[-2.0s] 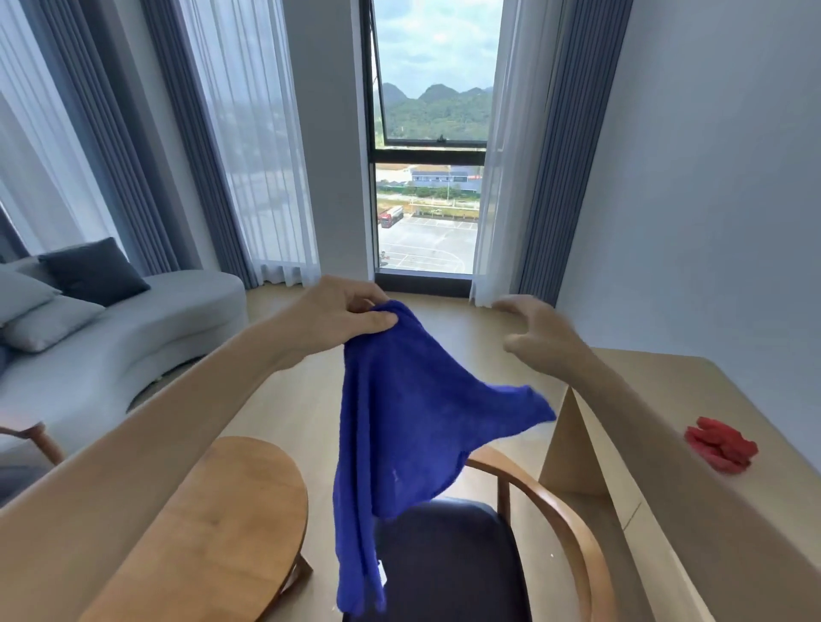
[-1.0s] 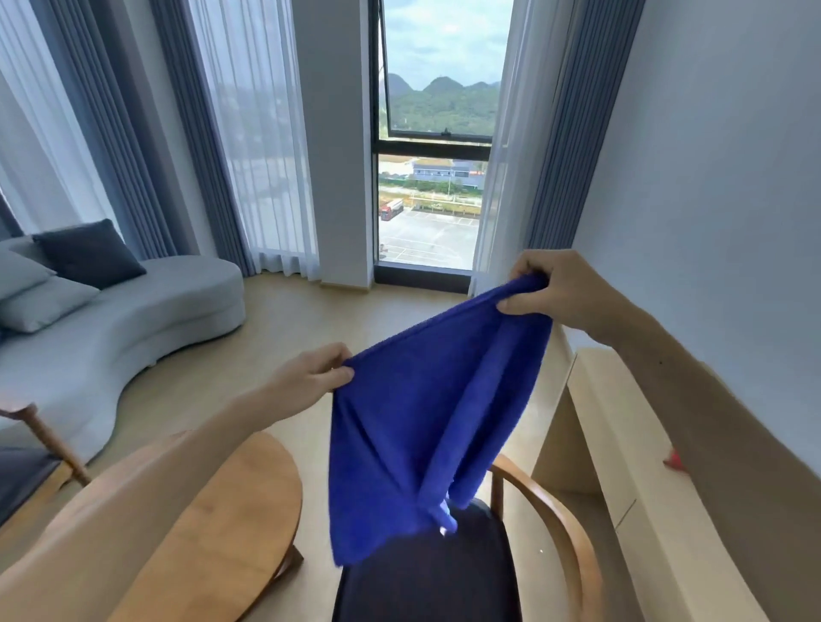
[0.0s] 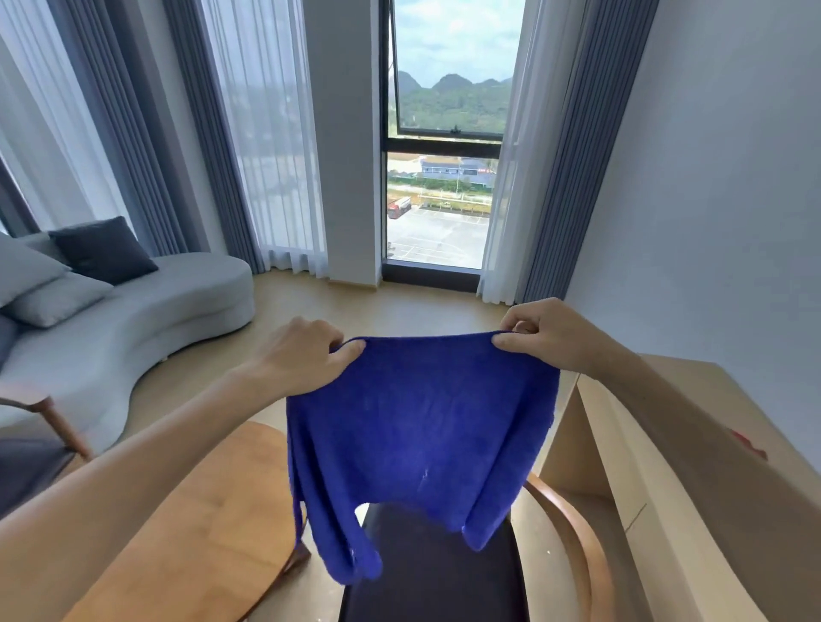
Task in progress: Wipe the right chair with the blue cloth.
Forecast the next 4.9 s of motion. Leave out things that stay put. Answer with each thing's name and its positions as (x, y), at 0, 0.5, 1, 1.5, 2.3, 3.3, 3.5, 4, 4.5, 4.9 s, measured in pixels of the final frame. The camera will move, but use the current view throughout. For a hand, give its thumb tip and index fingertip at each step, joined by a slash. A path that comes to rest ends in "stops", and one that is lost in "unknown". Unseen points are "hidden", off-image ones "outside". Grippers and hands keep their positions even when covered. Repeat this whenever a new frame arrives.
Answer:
blue cloth: (421, 430) (425, 462) (388, 460) (405, 477) (430, 420) (433, 411) (408, 405) (391, 465) (391, 410) (401, 439)
left hand: (359, 335)/(327, 364) (361, 335)/(376, 352) (396, 324)/(405, 334) (405, 320)/(413, 330) (348, 448)/(348, 461) (311, 353)/(325, 341) (304, 334)/(311, 337) (286, 377)/(290, 369) (295, 366)/(297, 364) (263, 331)/(276, 326)
right hand: (492, 334)/(494, 344) (437, 367)/(429, 375) (412, 331)/(420, 358) (414, 314)/(409, 338) (466, 273)/(459, 280) (601, 321)/(596, 323) (573, 325)/(565, 325) (544, 347)/(532, 341) (542, 344)/(532, 331) (555, 339)/(538, 337)

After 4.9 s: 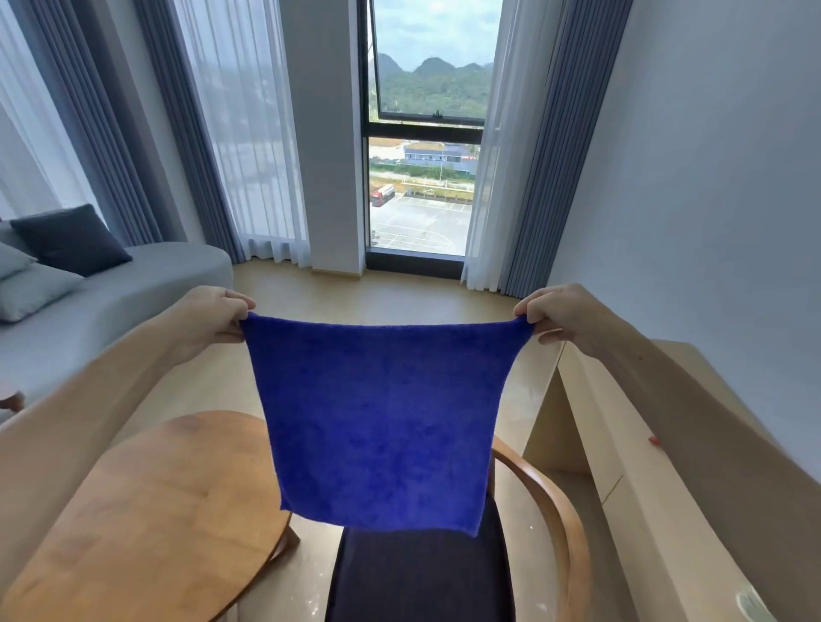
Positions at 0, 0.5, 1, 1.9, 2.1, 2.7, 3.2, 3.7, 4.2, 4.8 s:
blue cloth: (382, 421) (375, 386) (381, 408) (401, 441) (411, 461) (419, 396) (448, 410) (426, 391) (406, 411) (430, 427)
left hand: (240, 316)/(253, 311) (252, 299)/(253, 294) (250, 299)/(257, 298) (351, 340)/(352, 348) (397, 345)/(403, 354) (385, 352)/(387, 331) (419, 368)/(421, 358) (384, 316)/(370, 317) (379, 314)/(391, 320) (429, 335)/(418, 317)
right hand: (533, 319)/(516, 317) (518, 318)/(509, 311) (509, 329)/(502, 325) (442, 331)/(443, 339) (410, 339)/(406, 347) (443, 318)/(429, 308) (477, 298)/(457, 289) (496, 304)/(483, 297) (495, 324)/(470, 323) (417, 333)/(413, 329)

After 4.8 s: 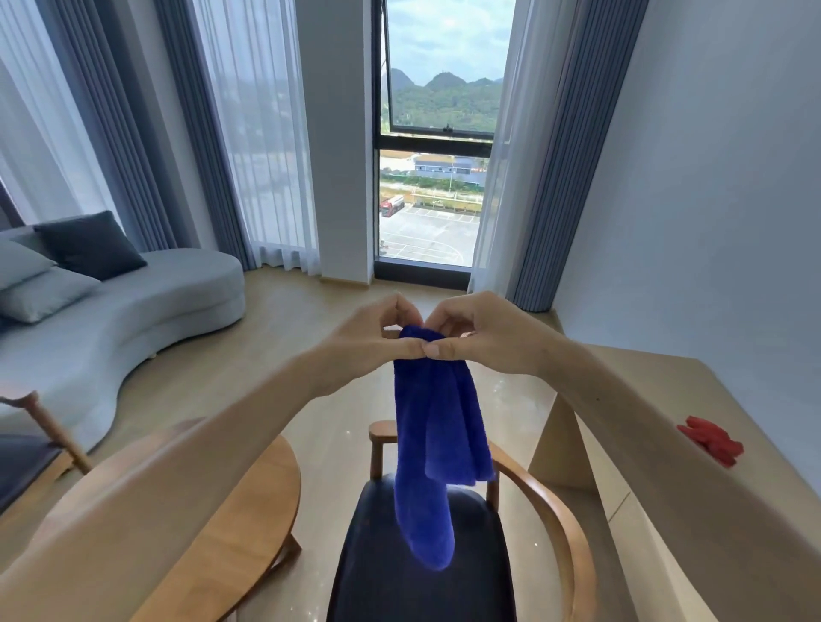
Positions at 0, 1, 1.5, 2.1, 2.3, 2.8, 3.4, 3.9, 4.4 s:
blue cloth: (434, 436) (424, 372) (376, 386) (409, 383) (424, 378) (419, 390) (133, 532) outside (17, 548)
left hand: (434, 345)/(423, 327) (360, 332)/(366, 334) (366, 322)/(386, 321) (358, 323)/(369, 320) (354, 335)/(364, 332) (353, 362)/(357, 339) (32, 514)/(49, 508) outside outside
right hand: (422, 343)/(418, 339) (507, 325)/(496, 322) (466, 366)/(455, 366) (471, 361)/(466, 364) (476, 332)/(468, 333) (461, 336)/(448, 331) (209, 450)/(192, 456) outside (87, 517)/(84, 522)

